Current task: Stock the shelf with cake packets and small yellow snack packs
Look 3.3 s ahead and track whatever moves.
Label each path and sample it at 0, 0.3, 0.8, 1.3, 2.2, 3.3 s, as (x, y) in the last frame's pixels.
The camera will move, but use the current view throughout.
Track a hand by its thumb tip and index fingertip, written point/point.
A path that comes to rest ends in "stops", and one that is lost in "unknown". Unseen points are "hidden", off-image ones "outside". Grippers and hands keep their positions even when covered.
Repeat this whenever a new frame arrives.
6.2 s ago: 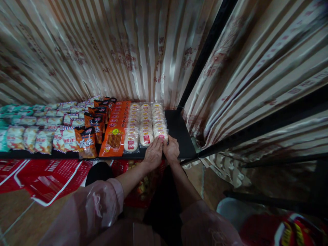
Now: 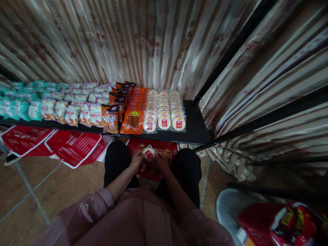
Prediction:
round white cake packet with red label: (149, 154) (151, 153) (153, 157) (155, 149) (166, 136) (165, 127)
left hand: (145, 155)/(146, 151) (146, 153)/(147, 151) (151, 159)/(155, 154) (150, 150)/(152, 147) (159, 147)/(159, 135) (163, 142)/(167, 133)
right hand: (156, 153)/(153, 154) (158, 151)/(154, 152) (154, 155)/(152, 154) (161, 148)/(164, 138) (171, 136)/(170, 133) (172, 128)/(171, 126)

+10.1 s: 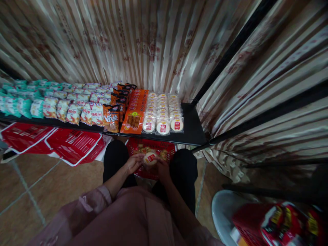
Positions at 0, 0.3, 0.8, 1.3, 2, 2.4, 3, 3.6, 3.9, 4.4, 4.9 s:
round white cake packet with red label: (150, 159) (152, 158) (153, 156) (162, 156) (182, 142) (182, 135) (180, 130) (179, 129) stops
left hand: (143, 161)/(144, 155) (145, 156)/(147, 153) (151, 156)/(157, 152) (163, 150)/(167, 146) (172, 153)/(182, 147) (174, 151)/(183, 140) (173, 147)/(180, 138) (174, 147)/(178, 140) (174, 147)/(178, 139) (172, 147)/(177, 139) (171, 146)/(177, 139)
right hand: (157, 162)/(154, 159) (158, 159)/(156, 158) (155, 163)/(156, 153) (161, 158)/(161, 151) (185, 143)/(188, 137) (185, 136)/(186, 131) (183, 130)/(184, 127) (182, 130)/(183, 126) stops

